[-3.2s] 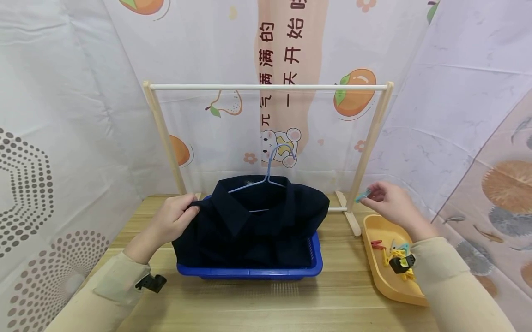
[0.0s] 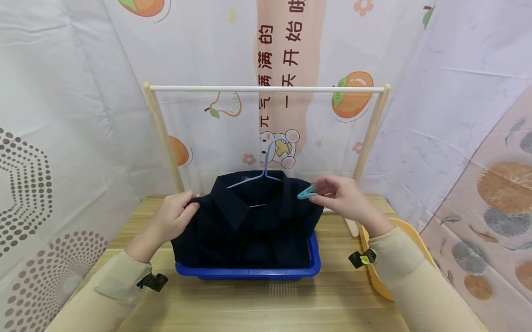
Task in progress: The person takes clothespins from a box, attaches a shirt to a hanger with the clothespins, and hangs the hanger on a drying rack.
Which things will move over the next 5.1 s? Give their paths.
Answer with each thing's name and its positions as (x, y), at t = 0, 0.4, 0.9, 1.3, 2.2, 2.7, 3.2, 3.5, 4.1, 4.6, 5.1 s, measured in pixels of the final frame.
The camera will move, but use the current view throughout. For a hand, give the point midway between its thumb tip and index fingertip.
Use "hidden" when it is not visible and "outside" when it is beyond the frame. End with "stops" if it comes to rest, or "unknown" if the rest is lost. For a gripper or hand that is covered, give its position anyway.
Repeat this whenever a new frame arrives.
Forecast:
teal clothespin: (307, 193) (301, 192) (295, 192) (291, 191) (271, 193) (262, 194) (254, 191) (250, 188) (242, 186) (229, 189) (218, 190)
light blue wire hanger: (264, 174) (265, 174) (266, 175) (266, 175) (267, 175) (268, 173) (270, 168) (272, 162) (275, 155) (276, 155) (275, 160)
right hand: (311, 194) (305, 192) (298, 192) (293, 191) (272, 193) (264, 195) (256, 191) (252, 188) (243, 186) (229, 190) (216, 192)

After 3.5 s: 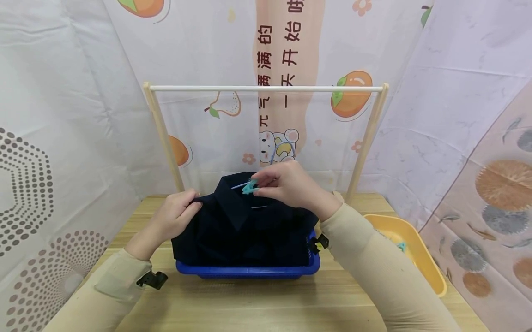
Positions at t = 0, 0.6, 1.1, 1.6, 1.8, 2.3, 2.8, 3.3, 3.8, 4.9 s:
teal clothespin: (249, 187) (241, 185) (229, 188) (218, 189) (216, 190) (214, 192) (223, 190) (220, 190) (217, 192) (216, 192)
light blue wire hanger: (272, 161) (275, 155) (276, 154) (274, 159) (274, 163) (273, 167) (274, 162) (274, 166) (274, 170) (273, 172)
right hand: (251, 187) (243, 185) (228, 189) (216, 191) (214, 191) (213, 195) (220, 193) (217, 195) stops

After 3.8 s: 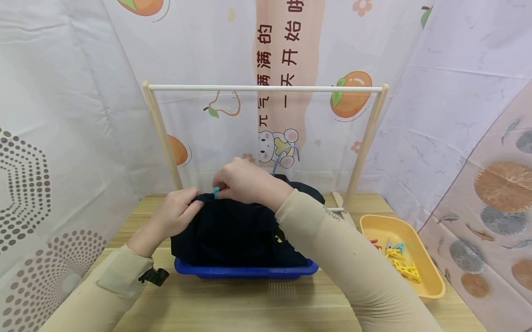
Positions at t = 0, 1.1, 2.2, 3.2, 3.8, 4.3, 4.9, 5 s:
right hand: (214, 197) (215, 198) (212, 197) (211, 191) (216, 192) (221, 193) (231, 195) (233, 195)

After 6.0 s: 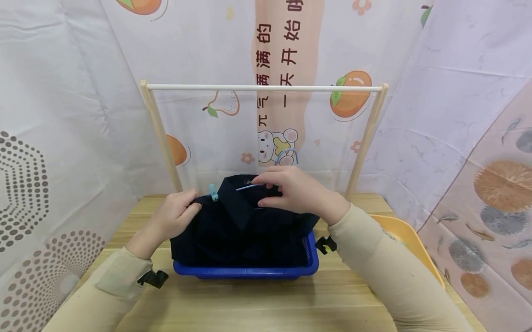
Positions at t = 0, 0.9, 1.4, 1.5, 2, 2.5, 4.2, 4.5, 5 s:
light blue wire hanger: (275, 163) (271, 179) (270, 180) (271, 180) (271, 180) (271, 180) hidden (271, 181) (271, 182)
right hand: (253, 196) (270, 198) (284, 197) (287, 196) (298, 195) (311, 193) (353, 192) (361, 193) (370, 193)

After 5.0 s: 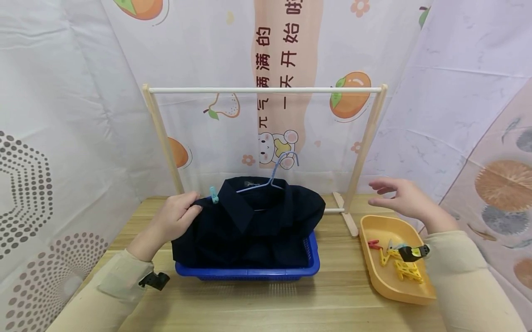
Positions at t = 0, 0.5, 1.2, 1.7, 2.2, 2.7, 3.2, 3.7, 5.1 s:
right hand: (370, 194) (375, 197) (383, 205) (386, 215) (390, 225) (392, 231) (393, 235) (394, 241) (388, 234)

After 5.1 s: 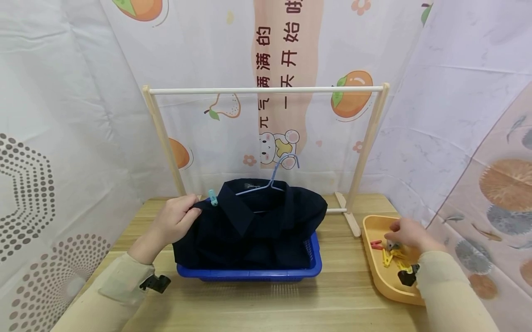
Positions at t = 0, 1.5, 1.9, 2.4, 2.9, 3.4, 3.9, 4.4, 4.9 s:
right hand: (390, 234) (397, 245) (398, 247) (397, 248) (392, 245) (398, 247) stops

